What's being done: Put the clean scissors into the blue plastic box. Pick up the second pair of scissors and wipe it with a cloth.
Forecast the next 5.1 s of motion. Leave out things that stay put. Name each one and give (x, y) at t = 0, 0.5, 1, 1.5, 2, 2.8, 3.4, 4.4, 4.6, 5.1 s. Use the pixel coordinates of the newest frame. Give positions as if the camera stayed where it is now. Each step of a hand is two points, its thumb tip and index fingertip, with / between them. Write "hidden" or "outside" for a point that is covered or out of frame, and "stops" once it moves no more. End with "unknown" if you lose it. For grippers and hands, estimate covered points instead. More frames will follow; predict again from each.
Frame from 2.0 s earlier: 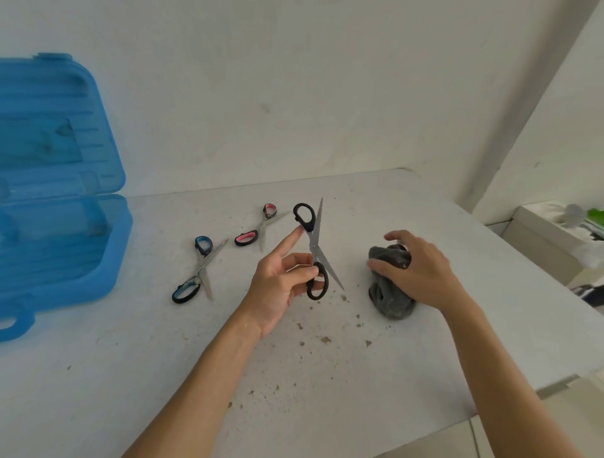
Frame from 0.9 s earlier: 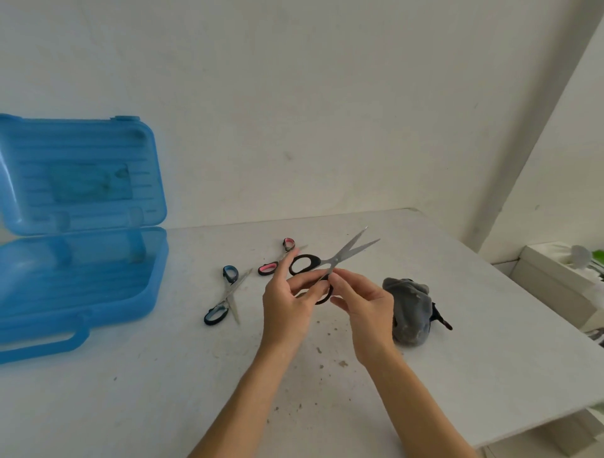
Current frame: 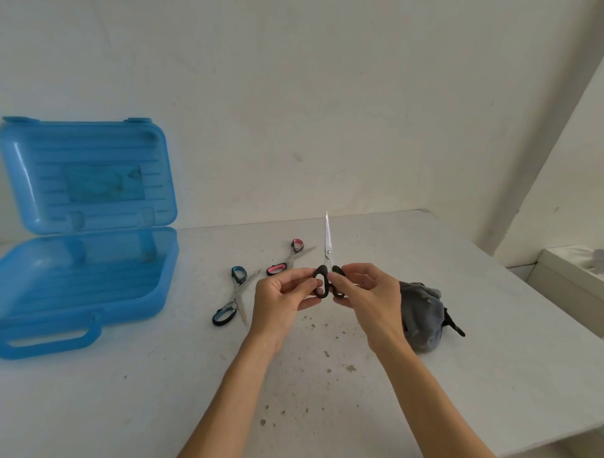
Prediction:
small black-handled scissors: (328, 262) (244, 233) (120, 273) (119, 285) stops
scissors with black and blue handles: (236, 295) (236, 295) (236, 295) (236, 295) (236, 295) (263, 282) (329, 310) (354, 297) (352, 295) (346, 288)
grey and purple cloth: (421, 315) (421, 315) (421, 315) (421, 315) (421, 315) (421, 315) (421, 315) (418, 317) (416, 315) (427, 282)
left hand: (314, 283)/(315, 272) (150, 257)/(153, 254) (67, 290)/(63, 296) (72, 290)/(73, 297) (226, 298)/(226, 289) (227, 287)/(232, 281) (328, 277)/(330, 286) (342, 267)/(342, 272) (335, 265)/(333, 264) (320, 266)/(319, 267)
right hand: (332, 274)/(343, 270) (249, 246)/(251, 242) (123, 274)/(132, 259) (138, 258)/(141, 255) (249, 266)/(245, 265) (287, 260)/(280, 256) (340, 271)/(335, 265) (409, 315)/(404, 290) (410, 317)/(415, 283) (433, 279)/(441, 259)

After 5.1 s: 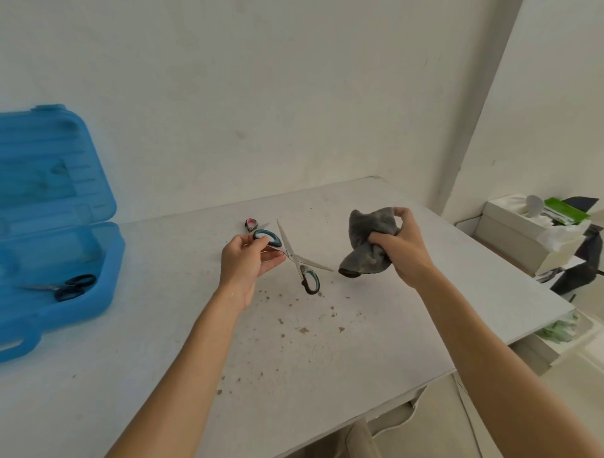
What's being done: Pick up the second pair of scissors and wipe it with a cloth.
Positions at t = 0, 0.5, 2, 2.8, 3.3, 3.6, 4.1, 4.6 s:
scissors with black and blue handles: (293, 258) (285, 255) (288, 280) (292, 279) stops
grey and purple cloth: (369, 242) (362, 242) (319, 282) (354, 276) (336, 277) (333, 276) (329, 264) (335, 265)
left hand: (266, 240)/(266, 242) (258, 248)/(256, 246) (271, 293)/(274, 284) stops
right hand: (373, 238)/(379, 218) (369, 229)/(363, 232) (310, 291)/(299, 284) (338, 269)/(339, 270) (325, 286)/(321, 281) (326, 285)/(322, 279) (321, 264)/(316, 256) (325, 263)/(321, 259)

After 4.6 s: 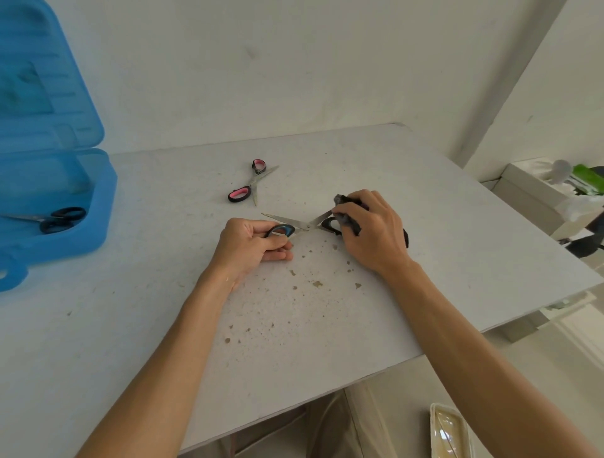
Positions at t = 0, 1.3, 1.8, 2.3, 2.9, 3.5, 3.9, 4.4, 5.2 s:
scissors with black and blue handles: (308, 227) (298, 224) (300, 227) (302, 224) (303, 225) (303, 223) (302, 219) (304, 216) (305, 211)
grey and purple cloth: (357, 217) (285, 216) (303, 222) (310, 229) (300, 232) (324, 226) (315, 237) (314, 237) (358, 216)
left hand: (284, 242)/(285, 228) (281, 241)/(285, 234) (282, 241)/(285, 232) (287, 246)/(290, 231) (285, 250)/(290, 231) (275, 232)/(287, 235) (275, 230)/(287, 235) (280, 230)/(292, 231) (274, 227)/(287, 225)
right hand: (345, 214)/(340, 209) (285, 220)/(272, 216) (302, 223)/(294, 218) (303, 228)/(296, 223) (297, 231)/(286, 226) (315, 226)/(309, 213) (306, 237)/(297, 230) (301, 234)/(294, 227) (356, 202)/(352, 196)

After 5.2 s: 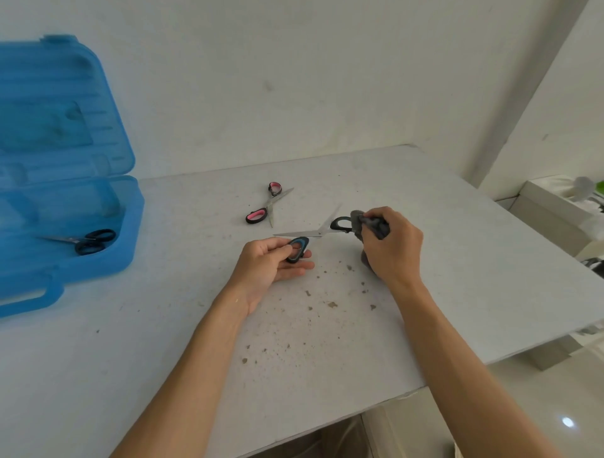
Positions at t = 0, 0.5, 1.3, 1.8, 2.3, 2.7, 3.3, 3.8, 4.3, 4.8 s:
scissors with black and blue handles: (319, 233) (311, 241) (315, 222) (320, 222) (315, 219) (319, 221) (318, 221) (322, 225) (316, 221) (302, 218)
grey and purple cloth: (372, 237) (356, 248) (346, 229) (348, 232) (339, 233) (343, 234) (377, 224) (364, 228) (348, 235) (342, 236)
left hand: (289, 248)/(302, 246) (276, 243)/(291, 249) (300, 222)/(307, 233) (306, 222)/(313, 238) (299, 220)/(306, 238) (301, 221)/(308, 235) (301, 222)/(306, 235) (309, 225)/(309, 238) (300, 223)/(305, 229) (282, 219)/(294, 227)
right hand: (369, 224)/(365, 218) (343, 242)/(338, 236) (331, 222)/(340, 203) (339, 222)/(337, 214) (333, 222)/(330, 216) (333, 223)/(330, 215) (371, 210)/(370, 202) (355, 219)/(350, 210) (338, 225)/(332, 220) (332, 225)/(327, 226)

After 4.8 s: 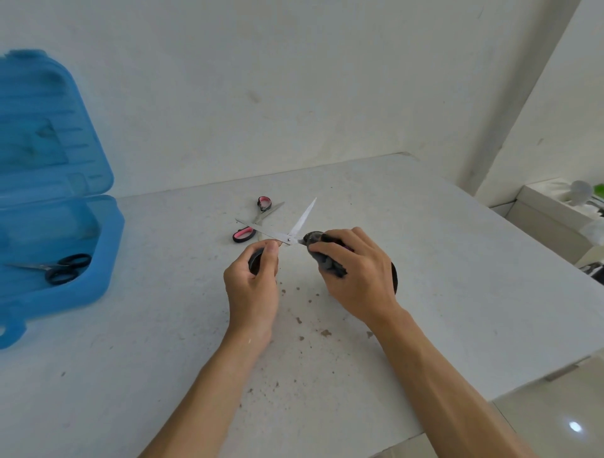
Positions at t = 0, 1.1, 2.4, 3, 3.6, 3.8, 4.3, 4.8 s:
scissors with black and blue handles: (290, 239) (308, 241) (295, 245) (283, 226) (300, 236) (287, 226) (298, 236) (280, 232)
grey and purple cloth: (334, 257) (323, 256) (349, 270) (363, 252) (325, 262) (331, 266) (327, 252) (357, 246)
left hand: (268, 240)/(282, 249) (294, 247)/(305, 248) (270, 257)/(298, 258) (289, 255)/(287, 231) (297, 262)/(301, 238) (285, 252)/(287, 230) (292, 251)/(305, 239) (273, 248)/(280, 235)
right hand: (323, 246)/(317, 246) (314, 247)/(306, 238) (332, 244)/(330, 229) (360, 233)/(363, 217) (315, 253)/(305, 244) (317, 257)/(312, 251) (317, 244)/(314, 237) (349, 231)/(351, 224)

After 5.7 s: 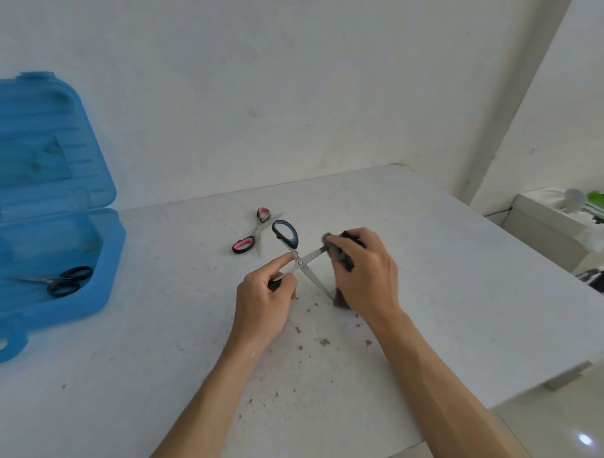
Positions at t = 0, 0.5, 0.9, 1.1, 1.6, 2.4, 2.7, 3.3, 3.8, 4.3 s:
scissors with black and blue handles: (301, 263) (297, 265) (302, 275) (302, 296) (309, 305) (307, 296) (297, 273) (288, 273) (290, 274) (295, 272)
grey and purple cloth: (343, 262) (334, 265) (375, 256) (367, 267) (351, 286) (366, 261) (373, 262) (348, 281) (347, 286) (371, 264)
left hand: (285, 275)/(293, 248) (283, 276)/(291, 248) (286, 282)/(303, 250) (287, 294)/(311, 271) (296, 305)/(315, 286) (295, 296)/(310, 285) (288, 276)/(301, 280) (280, 278)/(290, 263) (277, 280)/(291, 263) (289, 273)/(295, 264)
right hand: (333, 246)/(333, 238) (321, 253)/(317, 244) (370, 235)/(370, 213) (351, 249)/(349, 231) (329, 272)/(320, 269) (357, 240)/(358, 222) (383, 220)/(384, 220) (340, 260)/(344, 249) (345, 268)/(344, 257) (365, 228)/(373, 221)

